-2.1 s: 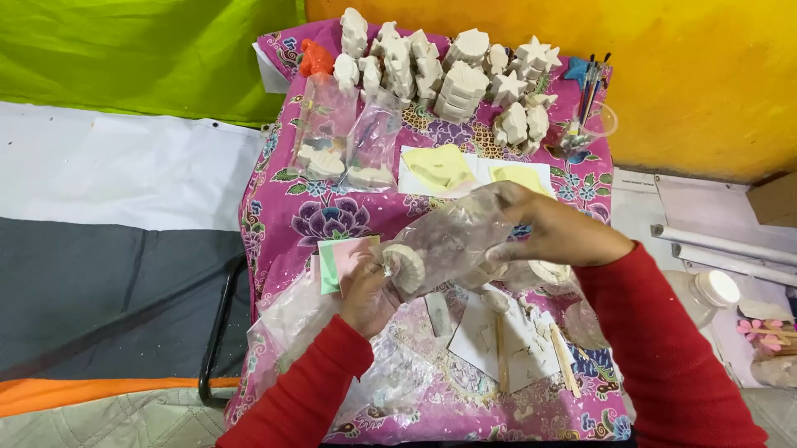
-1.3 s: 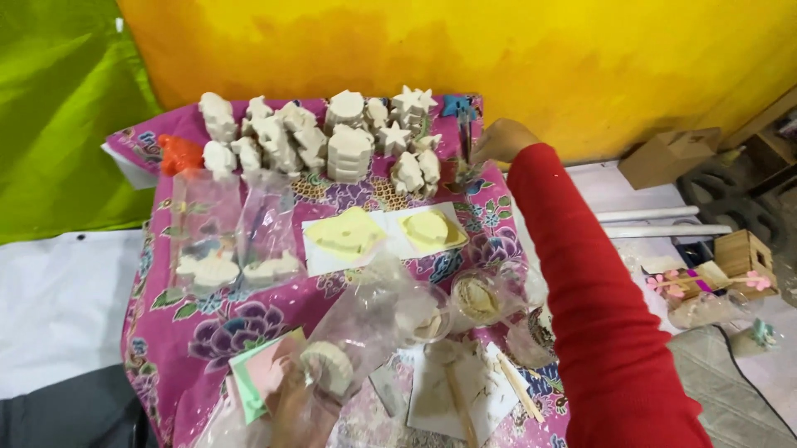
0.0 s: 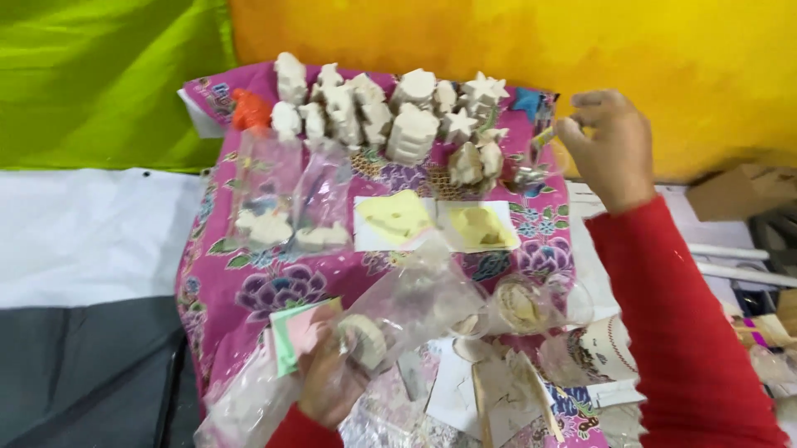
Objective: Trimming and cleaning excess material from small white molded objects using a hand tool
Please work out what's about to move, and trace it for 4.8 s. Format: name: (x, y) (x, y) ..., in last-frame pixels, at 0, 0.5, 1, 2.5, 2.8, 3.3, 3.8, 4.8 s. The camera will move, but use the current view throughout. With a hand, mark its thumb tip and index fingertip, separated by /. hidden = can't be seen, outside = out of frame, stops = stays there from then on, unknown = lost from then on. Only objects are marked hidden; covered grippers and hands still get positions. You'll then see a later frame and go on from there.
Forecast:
clear plastic bag with white plaster shell: (401, 302) (417, 333) (402, 321) (420, 352) (429, 361) (426, 369) (416, 362) (420, 359)
small yellow paint tube: (544, 136) (431, 320) hidden (398, 329) (405, 348) (396, 357) (387, 328) (392, 325)
left hand: (337, 328)/(363, 319) (357, 342)/(378, 329) (359, 341)/(387, 332) (375, 349)/(375, 347) (386, 352)/(390, 348) (384, 358)/(396, 352) (376, 343)/(379, 349) (380, 345)/(390, 338)
right hand: (564, 125)/(573, 121) (448, 322)/(441, 323) (408, 304)/(390, 295) (425, 342)/(423, 327) (425, 357)/(420, 344) (412, 359)/(416, 356) (443, 352)/(446, 346) (464, 363)/(437, 351)

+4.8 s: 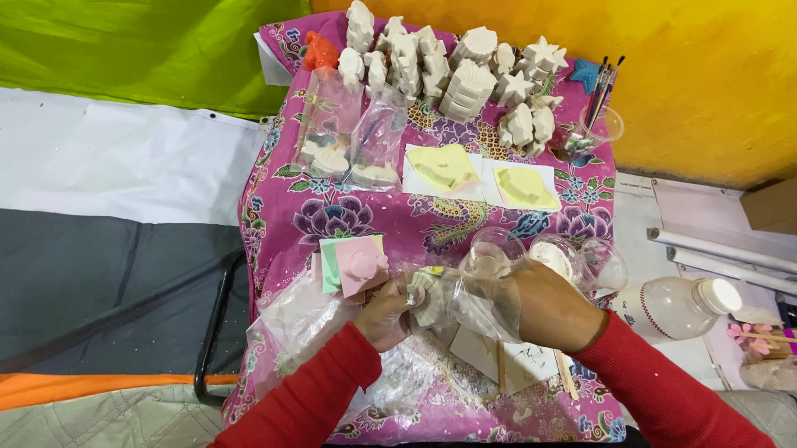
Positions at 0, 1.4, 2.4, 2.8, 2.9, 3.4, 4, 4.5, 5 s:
clear plastic bag with white plaster shell: (458, 300) (440, 278) (472, 286) (478, 292) (483, 301) (482, 308) (482, 321) (474, 304) (470, 294)
small yellow paint tube: (433, 270) hidden (421, 262) (429, 263) (433, 267) (430, 275) (430, 280) (428, 270) (417, 263)
thin blue paintbrush: hidden (607, 107) (525, 259) (552, 281) (548, 287) (545, 294) (549, 311) (511, 304) (486, 303)
left hand: (421, 285)/(430, 283) (394, 303)/(386, 271) (412, 291)/(427, 277) (418, 293)/(423, 288) (418, 297)/(427, 277) (422, 306)/(437, 271) (420, 310)/(432, 288) (414, 295)/(429, 278) (405, 287)/(427, 275)
right hand: (501, 304)/(476, 293) (621, 81)/(623, 79) (593, 261)/(587, 250) (625, 295)/(629, 286) (613, 298)/(611, 287) (607, 314)/(607, 303) (606, 328)/(606, 319) (559, 301)/(548, 288) (539, 313)/(543, 278)

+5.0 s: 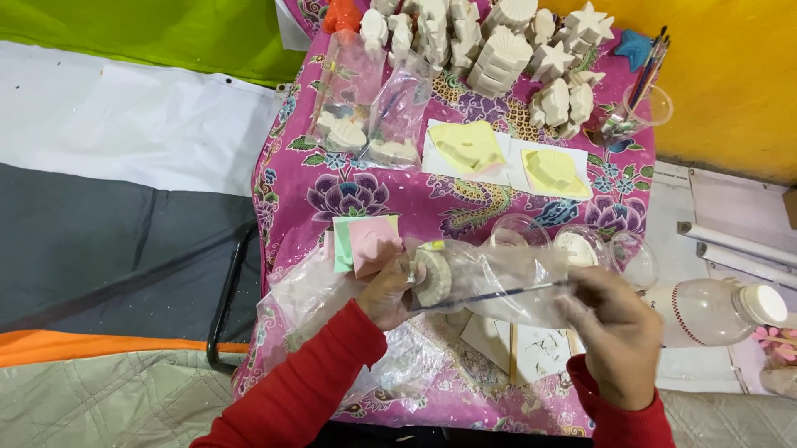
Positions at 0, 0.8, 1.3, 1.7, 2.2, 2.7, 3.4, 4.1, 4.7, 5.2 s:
clear plastic bag with white plaster shell: (488, 281) (464, 228) (438, 212) (441, 224) (464, 199) (440, 166) (368, 80) (363, 85) (358, 93) (358, 93)
small yellow paint tube: (435, 245) (410, 233) (407, 229) (404, 226) (401, 222) (384, 203) (334, 91) (332, 95) hidden hidden
thin blue paintbrush: (504, 292) (466, 243) (442, 226) (446, 225) (466, 210) (446, 170) (379, 86) (376, 101) stops
left hand: (421, 270)/(445, 258) (407, 250)/(422, 258) (400, 242)/(420, 242) (401, 241)/(419, 241) (404, 230)/(426, 237) (386, 227)/(399, 205) (355, 220)/(344, 191) (357, 225)/(342, 195) (378, 227)/(369, 218) (415, 245)/(415, 236)
right hand: (561, 308)/(570, 271) (514, 231)/(514, 235) (433, 222)/(443, 210) (458, 220)/(459, 221) (448, 239)/(469, 214) (414, 199)/(422, 199) (369, 86)/(378, 79) (387, 90)/(404, 65) (430, 89)/(437, 73) (571, 275)/(579, 281)

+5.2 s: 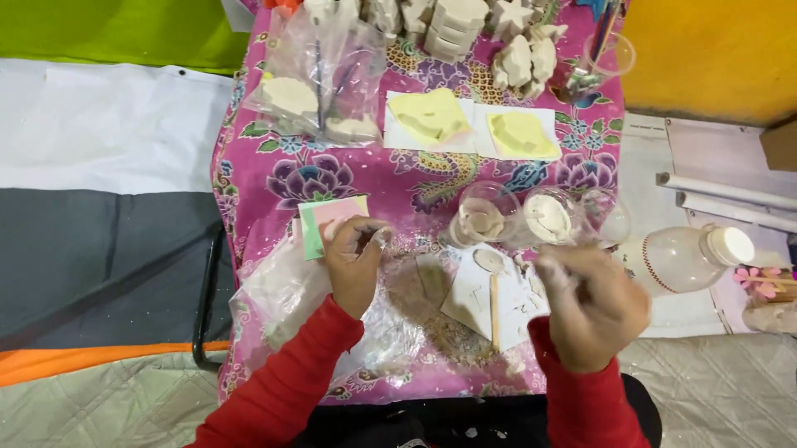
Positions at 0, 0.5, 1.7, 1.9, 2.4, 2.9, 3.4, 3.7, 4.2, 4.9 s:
yellow silicone mold with plaster cast: (522, 134) (522, 134) (522, 134) (522, 134) (522, 134) (530, 142) (527, 141) (528, 141) (523, 141) (525, 116)
left hand: (385, 236)/(385, 226) (487, 268)/(457, 193) (460, 257)/(447, 208) (445, 240)/(443, 217) (437, 236)/(431, 212) (437, 238)/(431, 214) (435, 237)/(429, 213) (433, 239)/(431, 213) (429, 235)/(426, 213) (425, 236)/(428, 214)
right hand: (538, 255)/(546, 260) (539, 285)/(552, 268) (605, 109)/(604, 97) (569, 114)/(565, 119) (545, 159)/(567, 148) (531, 140)/(566, 146) (529, 142)/(561, 148) (517, 141)/(558, 148) (537, 138)/(559, 148) (518, 143)/(528, 112)

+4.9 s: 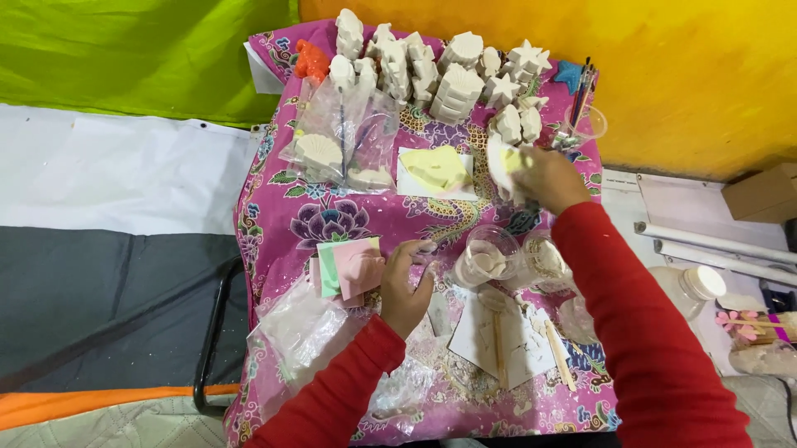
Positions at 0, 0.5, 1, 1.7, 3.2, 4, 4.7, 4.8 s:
yellow silicone mold with plaster cast: (513, 162) hidden hidden hidden (452, 285) (423, 268) (465, 317) (471, 313)
white paper square: (501, 168) (474, 246) (455, 271) (438, 254) (520, 267) (518, 326) (467, 349) (467, 349)
left hand: (429, 266)/(432, 245) (420, 244)/(437, 223) (420, 252)/(434, 236) (430, 270)/(429, 240) (401, 335)/(438, 267) (381, 260)/(370, 251) (447, 308)/(452, 310) (454, 305)/(454, 307)
right hand: (507, 185)/(515, 159) (505, 242)/(482, 248) (480, 266)/(470, 278) (449, 300)/(443, 264) (538, 294)/(536, 273) (556, 326)/(563, 312) (498, 323)/(492, 304) (501, 320)/(494, 315)

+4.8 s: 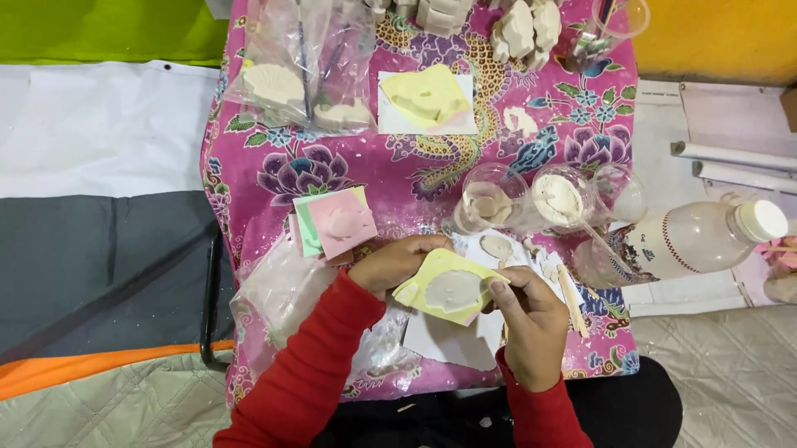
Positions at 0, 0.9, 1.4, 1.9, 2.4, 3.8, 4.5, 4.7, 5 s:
yellow silicone mold with plaster cast: (451, 287) (481, 250) (476, 249) (478, 252) (475, 253) (468, 245) (460, 235) (461, 238) (464, 243)
left hand: (445, 266)/(446, 267) (442, 247)/(451, 229) (439, 243)/(449, 227) (438, 242)/(442, 236) (436, 237)/(449, 228) (430, 230)/(447, 223) (441, 243)/(438, 236) (445, 247)/(442, 240) (447, 248)/(449, 243)
right hand: (496, 286)/(489, 279) (529, 276)/(526, 264) (528, 271)/(520, 262) (530, 272)/(520, 267) (526, 273)/(518, 271) (515, 265)/(497, 252) (450, 278)/(483, 238) (458, 280)/(476, 238) (465, 283)/(480, 244)

